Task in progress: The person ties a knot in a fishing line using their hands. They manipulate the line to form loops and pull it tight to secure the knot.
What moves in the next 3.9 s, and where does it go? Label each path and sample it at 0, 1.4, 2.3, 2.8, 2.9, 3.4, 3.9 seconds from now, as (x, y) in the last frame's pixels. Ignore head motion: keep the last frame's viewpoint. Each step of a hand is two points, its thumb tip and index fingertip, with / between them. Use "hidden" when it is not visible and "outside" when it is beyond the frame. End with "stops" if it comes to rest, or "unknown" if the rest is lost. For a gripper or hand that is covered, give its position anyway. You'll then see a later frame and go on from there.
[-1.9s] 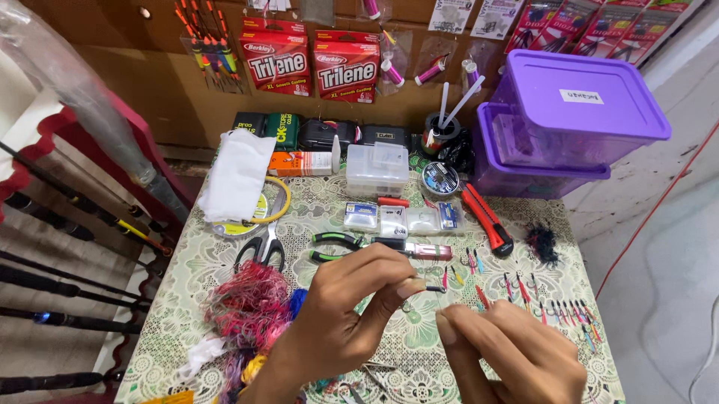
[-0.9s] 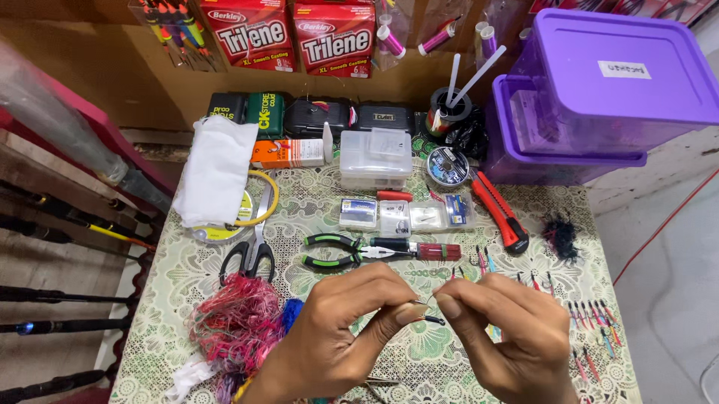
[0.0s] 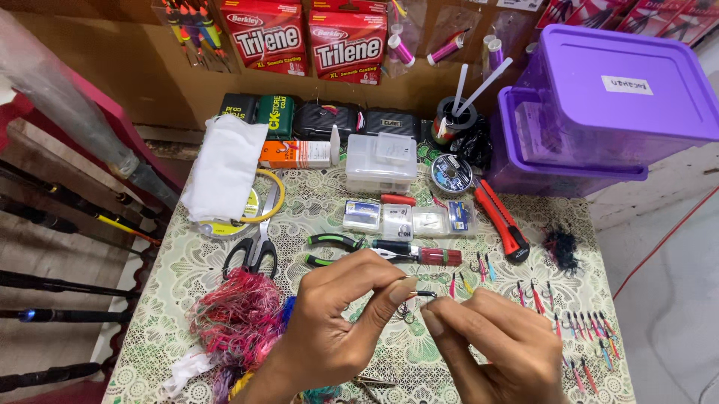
small fishing hook with black wrapped shank: (425, 294) (438, 340) (431, 332) (422, 302) (420, 297) stops
left hand: (408, 287)/(405, 292) (426, 336)/(424, 335) (414, 324)/(411, 324) (404, 297)/(404, 301) (405, 292)/(402, 297) (410, 288)/(408, 292) (409, 288)/(409, 292)
right hand: (425, 312)/(430, 314) (459, 325)/(457, 329) (444, 324)/(443, 327) (429, 319)/(429, 322) (429, 319)/(429, 319) stops

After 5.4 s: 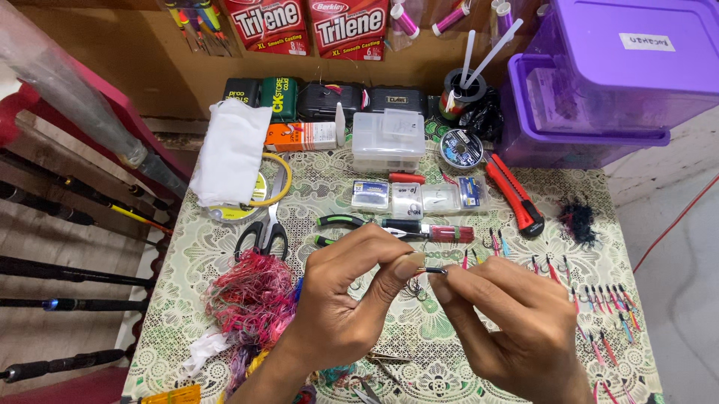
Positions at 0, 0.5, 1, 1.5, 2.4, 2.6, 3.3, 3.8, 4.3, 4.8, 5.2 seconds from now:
small fishing hook with black wrapped shank: (433, 270) (434, 269) (446, 287) (447, 290) (433, 268) (438, 272) (450, 290) (446, 288) (450, 293) (444, 284) (433, 270)
left hand: (412, 262)/(415, 268) (416, 262)/(415, 263) (433, 280)/(431, 277) (429, 281)/(432, 282) (414, 262)/(411, 265) (420, 266)/(418, 267) (433, 284)/(432, 281) (429, 281)/(431, 278) (437, 285)/(433, 286) (426, 279)/(423, 278) (413, 264)/(413, 267)
right hand: (437, 283)/(444, 282) (442, 294)/(441, 294) (464, 277)/(467, 280) (463, 273)/(461, 277) (437, 290)/(437, 290) (451, 287)/(450, 294) (464, 273)/(466, 277) (454, 276)/(455, 277) (466, 274)/(465, 272) (453, 273)/(452, 273) (437, 287)/(439, 286)

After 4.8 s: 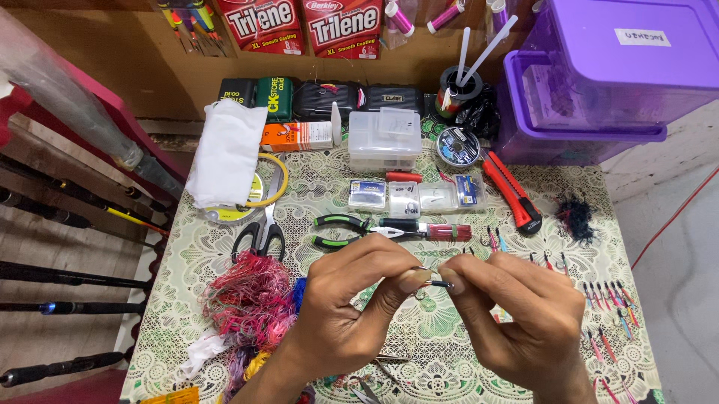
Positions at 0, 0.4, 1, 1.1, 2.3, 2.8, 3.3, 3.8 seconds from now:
small fishing hook with black wrapped shank: (439, 284) (428, 269) (439, 282) (441, 283) (435, 275) (431, 267) (439, 283) (444, 295)
left hand: (421, 279)/(419, 277) (408, 264)/(408, 267) (425, 276)/(423, 275) (426, 276)/(424, 277) (413, 268)/(416, 276) (413, 263)/(411, 264) (424, 277)/(422, 274) (430, 285)/(430, 286)
right hand: (449, 272)/(448, 272) (433, 287)/(435, 285) (459, 282)/(461, 289) (461, 280)/(463, 286) (442, 281)/(444, 278) (437, 290)/(437, 294) (458, 283)/(459, 290) (460, 277)/(461, 277)

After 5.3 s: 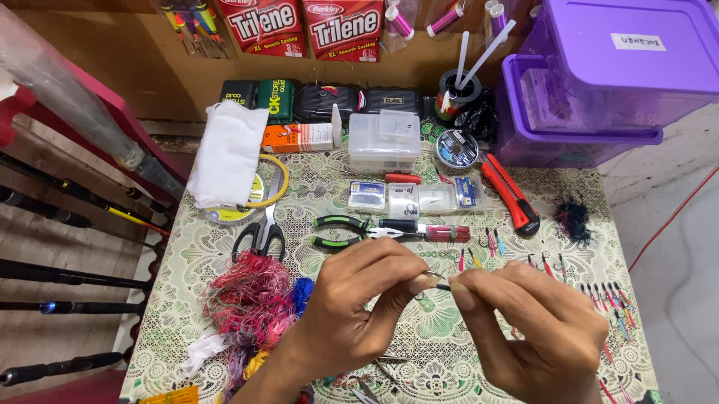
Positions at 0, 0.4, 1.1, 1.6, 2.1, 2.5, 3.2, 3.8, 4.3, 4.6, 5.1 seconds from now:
small fishing hook with black wrapped shank: (442, 286) (446, 296) (429, 271) (433, 274) (432, 294) (438, 300) (430, 279) (429, 275) (440, 299) (441, 302) (435, 289)
thin fishing line: (444, 277) (444, 279) (425, 277) (434, 278) (434, 284) (433, 285) (429, 273) (428, 282) (442, 288) (441, 286) (427, 275)
left hand: (428, 279)/(425, 277) (430, 285)/(431, 285) (403, 265)/(410, 270) (412, 276)/(411, 274) (415, 284)/(418, 284) (419, 288)/(423, 289) (405, 276)/(411, 277) (409, 275)/(410, 273) (424, 291)/(422, 292) (424, 293)/(424, 290) (411, 282)/(416, 283)
right hand: (462, 283)/(459, 287) (459, 282)/(462, 273) (437, 291)/(442, 282) (445, 284)/(447, 287) (451, 291)/(454, 278) (457, 287)/(454, 274) (438, 288)/(444, 284) (439, 292)/(442, 295) (462, 288)/(462, 285) (464, 278)/(459, 276) (443, 283)/(437, 278)

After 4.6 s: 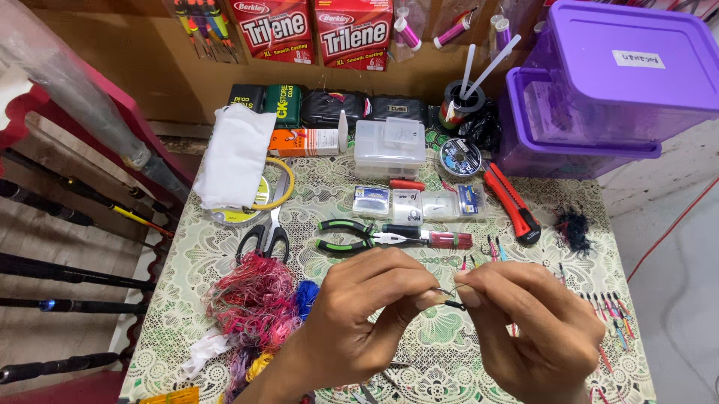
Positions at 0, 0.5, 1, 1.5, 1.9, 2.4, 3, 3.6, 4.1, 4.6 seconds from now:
small fishing hook with black wrapped shank: (452, 303) (447, 290) (435, 276) (443, 284) (452, 303) (456, 299) (441, 273) (446, 290) (453, 310) (441, 283)
thin fishing line: (451, 288) (438, 278) (430, 283) (446, 289) (452, 292) (445, 283) (433, 282) (450, 285) (449, 290) (432, 282)
left hand: (436, 294)/(435, 291) (425, 283)/(428, 285) (412, 271)/(414, 274) (425, 282)/(422, 280) (438, 298)/(436, 295) (435, 290)/(435, 295) (417, 269)/(421, 274) (430, 286)/(429, 284) (439, 299)/(437, 300) (420, 273)/(418, 283)
right hand: (472, 282)/(467, 279) (452, 286)/(446, 281) (439, 293)/(443, 292) (455, 292)/(461, 297) (467, 285)/(470, 285) (458, 289)/(460, 277) (441, 295)/(442, 292) (463, 290)/(467, 293) (466, 284)/(468, 281) (440, 292)/(449, 284)

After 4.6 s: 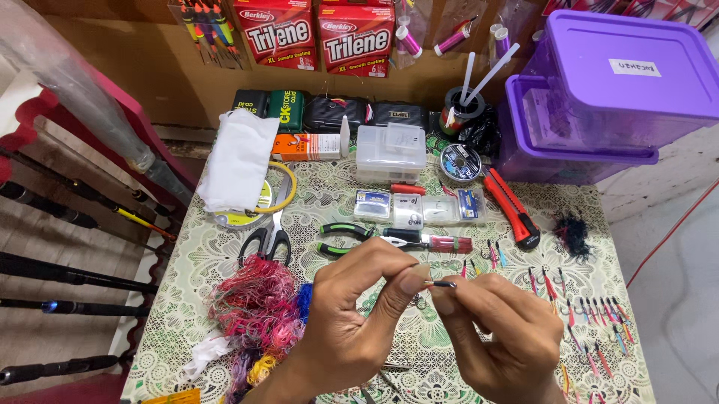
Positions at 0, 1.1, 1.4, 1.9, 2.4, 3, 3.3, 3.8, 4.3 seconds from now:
small fishing hook with black wrapped shank: (442, 284) (449, 299) (449, 298) (448, 294) (441, 281) (447, 289) (448, 293) (461, 308) (461, 309)
thin fishing line: (433, 284) (448, 286) (445, 283) (441, 281) (431, 283) (449, 286) (451, 287) (457, 293) (456, 294)
left hand: (421, 274)/(419, 285) (439, 289)/(434, 288) (438, 289)/(436, 287) (431, 281)/(433, 290) (417, 273)/(425, 275) (433, 282)/(433, 283) (436, 285)/(434, 286) (449, 299)/(447, 296) (448, 299)/(446, 300)
right hand: (440, 294)/(449, 286) (464, 288)/(465, 285) (459, 290)/(460, 285) (448, 292)/(446, 287) (437, 294)/(442, 290) (459, 294)/(460, 304) (461, 295)/(462, 305) (473, 290)/(466, 301) (473, 287)/(464, 290)

